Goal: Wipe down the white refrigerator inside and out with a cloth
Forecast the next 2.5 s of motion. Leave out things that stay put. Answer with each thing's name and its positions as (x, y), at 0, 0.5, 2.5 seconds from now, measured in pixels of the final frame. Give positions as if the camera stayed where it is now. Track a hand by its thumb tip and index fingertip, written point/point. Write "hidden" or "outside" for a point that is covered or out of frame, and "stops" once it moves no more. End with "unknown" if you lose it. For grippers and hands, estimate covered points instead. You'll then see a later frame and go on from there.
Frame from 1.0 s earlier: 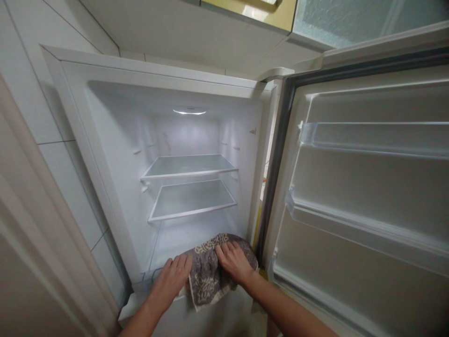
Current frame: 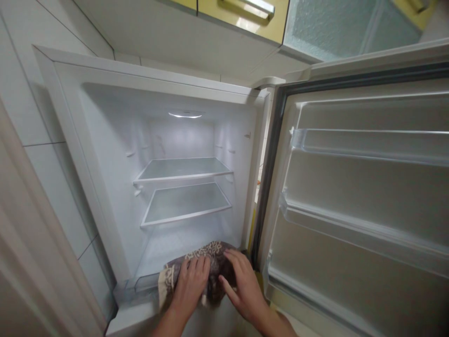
gray-brown patterned cloth: (200, 274) (182, 285) (156, 284)
left hand: (200, 268)/(207, 259) (156, 280)/(170, 268) (167, 253)/(164, 261)
right hand: (222, 278)/(223, 255) (242, 276)/(230, 273) unknown

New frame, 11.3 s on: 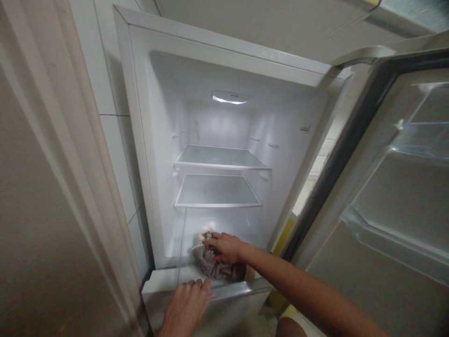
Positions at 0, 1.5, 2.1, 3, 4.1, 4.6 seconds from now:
gray-brown patterned cloth: (219, 260) (203, 240) (228, 244) (193, 240) (235, 292) (253, 254)
clear plastic fridge drawer: (216, 259) hidden (216, 258) (219, 263) (211, 248) (207, 256)
right hand: (215, 262)/(206, 247) (192, 235)/(192, 224) (218, 248)/(210, 241) (168, 254)/(175, 246) (230, 290)/(227, 269) (251, 266)/(252, 238)

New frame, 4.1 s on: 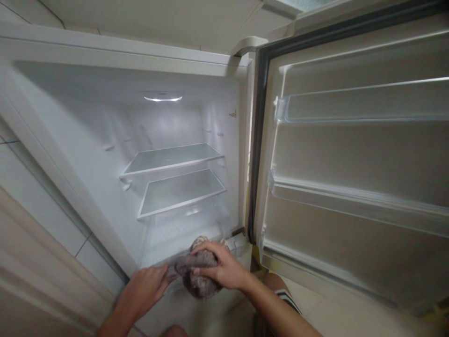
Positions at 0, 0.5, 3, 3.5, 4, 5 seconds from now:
gray-brown patterned cloth: (201, 271) (225, 234) (165, 239) (161, 256) (149, 308) (173, 280)
clear plastic fridge drawer: (186, 243) (184, 252) hidden (205, 279) (202, 273) (195, 260)
left hand: (165, 276)/(167, 272) (184, 290)/(191, 275) unknown
right hand: (195, 272)/(193, 256) (224, 244)/(222, 221) (159, 254)/(146, 252) (150, 263)/(148, 264) (160, 298)/(141, 310) (177, 275)/(160, 288)

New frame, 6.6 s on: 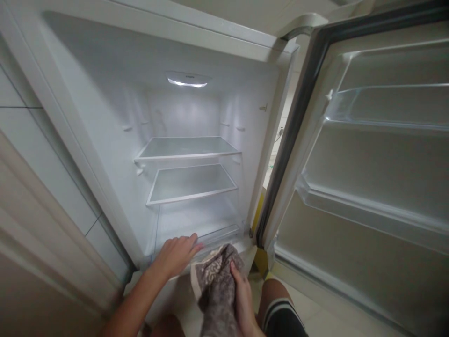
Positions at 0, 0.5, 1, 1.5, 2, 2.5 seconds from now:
gray-brown patterned cloth: (217, 290) (187, 311) (225, 298) (193, 317) (198, 321) (203, 325)
left hand: (201, 247)/(195, 244) (198, 256)/(204, 251) (186, 262)/(202, 253) (197, 260)/(207, 252) (200, 263)/(203, 258) (207, 250)/(203, 251)
right hand: (232, 259)/(229, 258) (198, 279)/(182, 283) (238, 258)/(225, 262) (202, 284)/(185, 285) unknown

